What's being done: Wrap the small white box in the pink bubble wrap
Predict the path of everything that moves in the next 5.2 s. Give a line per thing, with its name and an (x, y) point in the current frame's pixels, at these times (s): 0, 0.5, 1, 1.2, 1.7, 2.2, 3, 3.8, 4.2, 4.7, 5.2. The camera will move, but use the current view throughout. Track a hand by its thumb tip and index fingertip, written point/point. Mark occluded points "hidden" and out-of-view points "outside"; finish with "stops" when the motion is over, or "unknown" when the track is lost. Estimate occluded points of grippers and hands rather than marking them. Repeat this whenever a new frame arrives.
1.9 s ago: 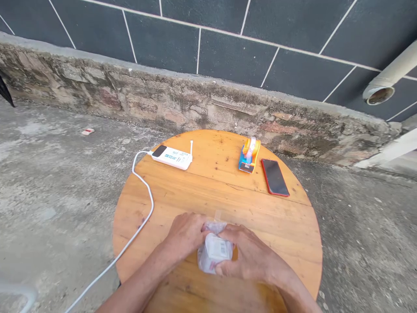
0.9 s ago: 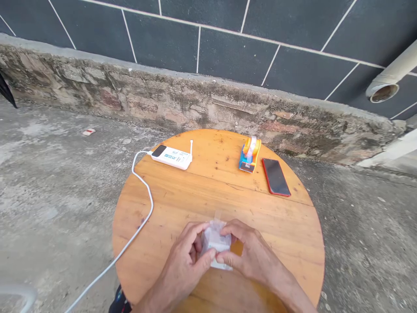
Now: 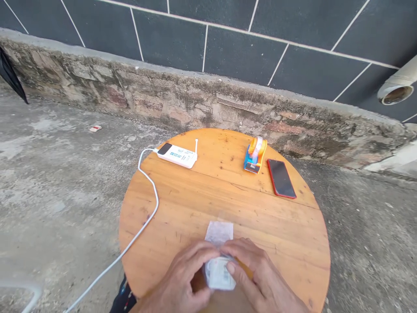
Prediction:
small white box: (220, 273) (221, 276) (219, 277) (220, 274) (220, 262) (220, 258) (222, 260) (221, 265) (221, 266) (221, 260) (222, 258)
left hand: (205, 280)/(226, 257) (203, 284)/(225, 265) (206, 282)/(226, 264) (206, 283)/(228, 263) (216, 280)/(228, 252) (218, 274)/(225, 242) (213, 279)/(226, 251) (210, 283)/(227, 255) (208, 283)/(226, 257) (214, 276)/(227, 251) (218, 274)/(226, 251)
right hand: (231, 268)/(222, 248) (230, 251)/(229, 265) (231, 254)/(222, 264) (235, 254)/(224, 245) (228, 258)/(220, 240) (228, 261)/(221, 239) (235, 223)/(232, 225) (231, 228)/(230, 234) (229, 236)/(222, 239) (228, 233)/(222, 234) (231, 216)/(227, 219)

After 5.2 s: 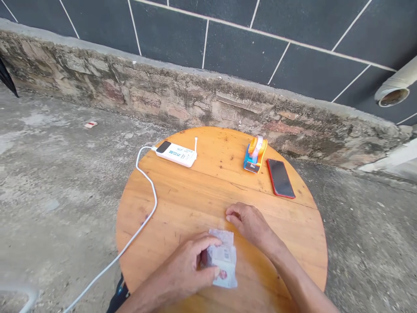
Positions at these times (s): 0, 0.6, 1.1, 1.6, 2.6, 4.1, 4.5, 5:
small white box: (222, 259) (222, 260) (222, 261) (223, 264) (220, 254) (232, 243) stops
pink bubble wrap sheet: (222, 258) (222, 258) (222, 259) (223, 260) (219, 252) (232, 244) stops
left hand: (218, 275)/(226, 252) (219, 278)/(226, 252) (219, 277)/(227, 250) (220, 266)/(218, 239) (218, 249)/(220, 235) (228, 243)/(226, 220) (229, 255)/(237, 232) (224, 259)/(231, 221)
right hand: (231, 216)/(226, 219) (233, 219)/(229, 224) (228, 224)/(224, 225) (234, 239)/(229, 240) (239, 253)/(221, 257) (239, 257)/(239, 230) (237, 256)/(238, 231) (236, 255)/(237, 231)

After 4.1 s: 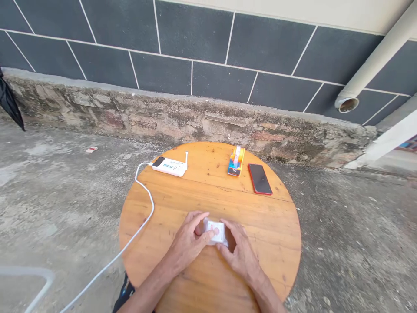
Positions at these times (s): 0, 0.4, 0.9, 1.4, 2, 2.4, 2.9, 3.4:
left hand: (211, 230)/(210, 214) (212, 240)/(219, 221) (209, 245)/(214, 213) (211, 243)/(211, 210) (208, 242)/(210, 210) (211, 239)/(216, 218) (208, 243)/(210, 209) (207, 242)/(210, 209)

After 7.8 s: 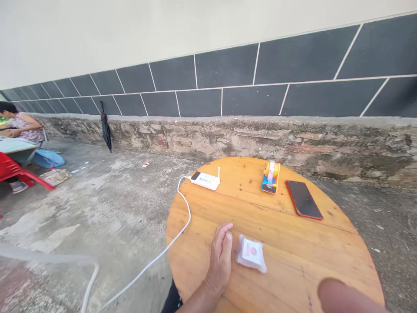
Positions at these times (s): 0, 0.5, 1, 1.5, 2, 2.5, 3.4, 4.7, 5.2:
left hand: (229, 233)/(232, 226) (227, 233)/(230, 225) (231, 237)/(230, 227) (239, 252)/(236, 234) (234, 250)/(234, 233) (242, 253)/(240, 235) (239, 259)/(245, 247) outside outside

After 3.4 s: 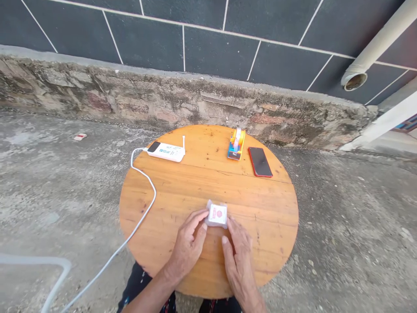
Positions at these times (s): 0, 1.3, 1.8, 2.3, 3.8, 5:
small white box: (218, 215) (218, 215) (218, 215) (218, 215) (217, 214) (214, 224)
left hand: (206, 224)/(212, 212) outside outside (243, 304)/(256, 292) (207, 219)/(211, 214) (206, 225)/(204, 217)

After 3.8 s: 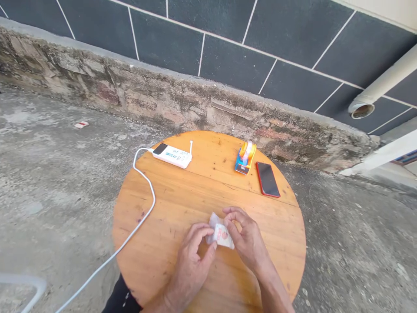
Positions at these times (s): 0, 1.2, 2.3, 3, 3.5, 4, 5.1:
small white box: (223, 236) (219, 249) (219, 250) (223, 249) stops
pink bubble wrap sheet: (220, 231) (225, 235) (224, 232) (228, 237) (229, 233) (229, 231) (220, 228)
left hand: (212, 241)/(216, 235) (211, 249)/(209, 239) (212, 247)/(215, 240) (210, 224)/(215, 219) (217, 201)/(220, 202) (210, 236)/(207, 237) (196, 233)/(203, 216)
right hand: (229, 220)/(226, 228) (243, 192)/(241, 200) (236, 223)/(239, 232) (252, 226)/(252, 226) (255, 212)/(253, 222) (256, 250)/(254, 242) (240, 238)/(233, 228)

